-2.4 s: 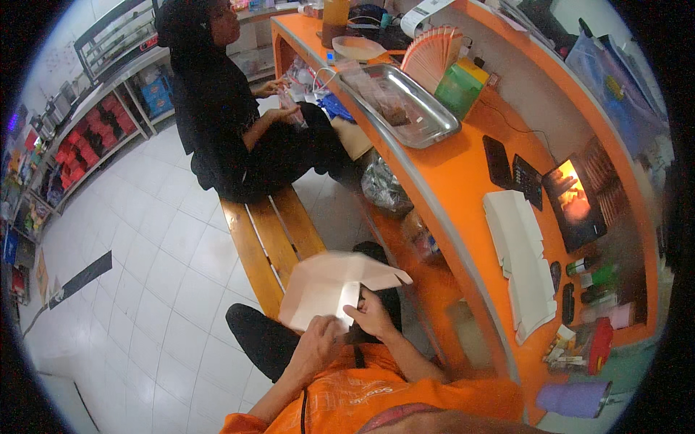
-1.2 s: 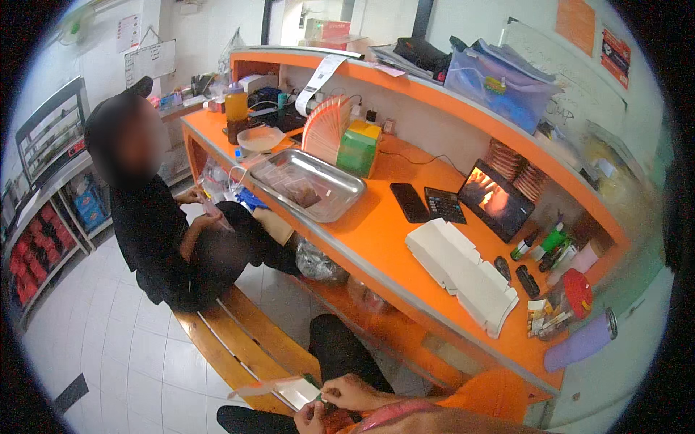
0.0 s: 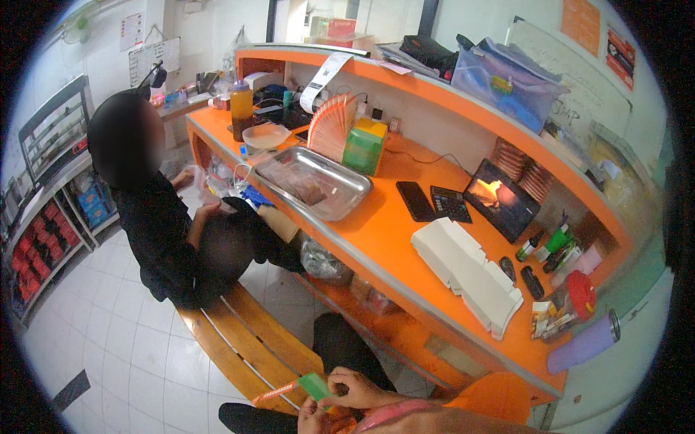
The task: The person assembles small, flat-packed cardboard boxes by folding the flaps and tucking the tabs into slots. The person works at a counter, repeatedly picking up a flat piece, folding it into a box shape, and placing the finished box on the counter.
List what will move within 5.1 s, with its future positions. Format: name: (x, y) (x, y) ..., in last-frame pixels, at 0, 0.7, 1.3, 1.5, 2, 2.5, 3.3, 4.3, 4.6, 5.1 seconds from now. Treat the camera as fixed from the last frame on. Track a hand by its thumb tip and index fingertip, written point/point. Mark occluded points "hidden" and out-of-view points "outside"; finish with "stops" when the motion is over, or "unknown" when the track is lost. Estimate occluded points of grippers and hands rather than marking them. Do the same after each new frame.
printed foldable cardboard box: (304, 388) (291, 383) (284, 375) (283, 371) (274, 376) (270, 372) (278, 378) (280, 376) (282, 379) (297, 377)
left hand: (328, 398)/(325, 390) (283, 382)/(274, 371) (288, 386)/(284, 382) (288, 386)/(289, 385) (288, 385)/(282, 381) (292, 384)/(283, 380) (302, 385)/(295, 382) (305, 384)/(298, 381) (299, 390)/(293, 385) (300, 387)/(291, 377)
right hand: (322, 400)/(338, 394) (317, 396)/(307, 378) (320, 375)/(308, 365) (317, 376)/(306, 366) (309, 378)/(303, 371) (323, 388)/(312, 381) (312, 381)/(310, 378) (312, 382)/(313, 377) (317, 395)/(315, 391) (308, 384)/(327, 372)

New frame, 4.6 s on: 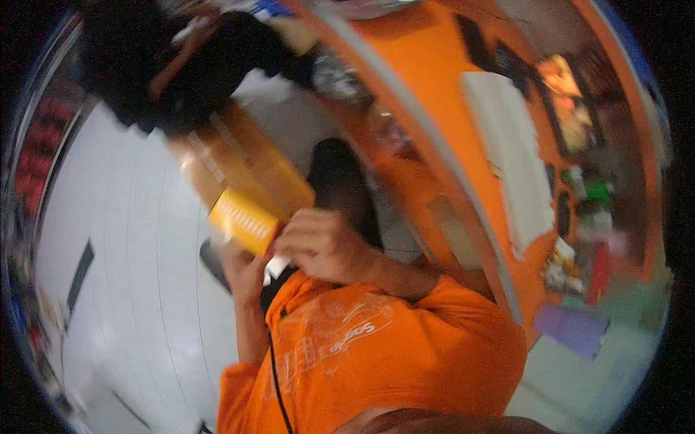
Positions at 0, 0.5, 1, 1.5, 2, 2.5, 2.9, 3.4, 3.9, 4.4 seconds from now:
printed foldable cardboard box: (249, 226) (268, 222) (259, 209) (261, 199) (268, 227) (263, 210) (260, 213) (254, 203) (247, 206) (243, 214)
left hand: (269, 239)/(264, 231) (272, 234)/(266, 219) (280, 222)/(267, 202) (270, 212)/(271, 203) (321, 243)/(298, 211) (294, 225)/(290, 220) (289, 221)/(290, 215) (280, 219)/(281, 217) (271, 221)/(262, 213) (244, 203)/(235, 198)
right hand: (285, 254)/(282, 249) (275, 238)/(305, 222) (286, 239)/(283, 198) (287, 233)/(292, 192) (304, 223)/(288, 190) (308, 204)/(307, 192) (298, 209)/(296, 199) (287, 214)/(291, 206) (272, 241)/(291, 218) (274, 233)/(274, 203)

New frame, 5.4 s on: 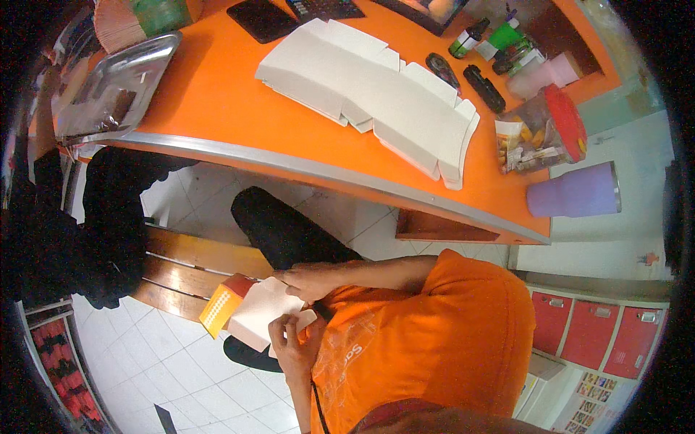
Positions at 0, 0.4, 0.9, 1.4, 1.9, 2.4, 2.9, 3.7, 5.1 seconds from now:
printed foldable cardboard box: (253, 308) (249, 312) (269, 338) (266, 343) (258, 339) (257, 341) (257, 335) (253, 326) (235, 317)
left hand: (316, 326)/(297, 318) (295, 318)/(293, 322) (307, 333)/(311, 338) (309, 343)/(315, 345) (302, 337)/(305, 337) (305, 336)/(298, 332) (306, 338)/(302, 336) (301, 339)/(282, 327) (217, 362)/(218, 336)
right hand: (288, 293)/(275, 278) (292, 299)/(272, 284) (312, 322)/(289, 315) (312, 335)/(308, 334) (300, 331)/(299, 327) (302, 334)/(299, 331) (304, 340)/(305, 334) (294, 341)/(296, 329) (275, 333)/(259, 329)

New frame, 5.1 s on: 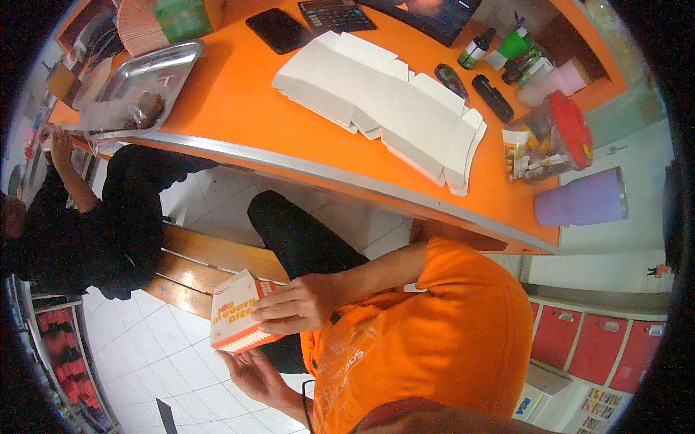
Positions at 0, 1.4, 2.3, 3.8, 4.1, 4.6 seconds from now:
printed foldable cardboard box: (243, 312) (224, 317) (221, 322) (262, 332) (278, 332) (303, 330)
left hand: (222, 356)/(226, 332) (241, 312)/(233, 308) (223, 328)/(198, 325) (222, 384)/(194, 352) (249, 340)/(225, 314) (253, 312)/(248, 302)
right hand: (281, 329)/(266, 324) (250, 309)/(243, 304) (256, 340)/(249, 337) (259, 316)/(225, 304) (271, 316)/(243, 305) (278, 293)/(256, 277)

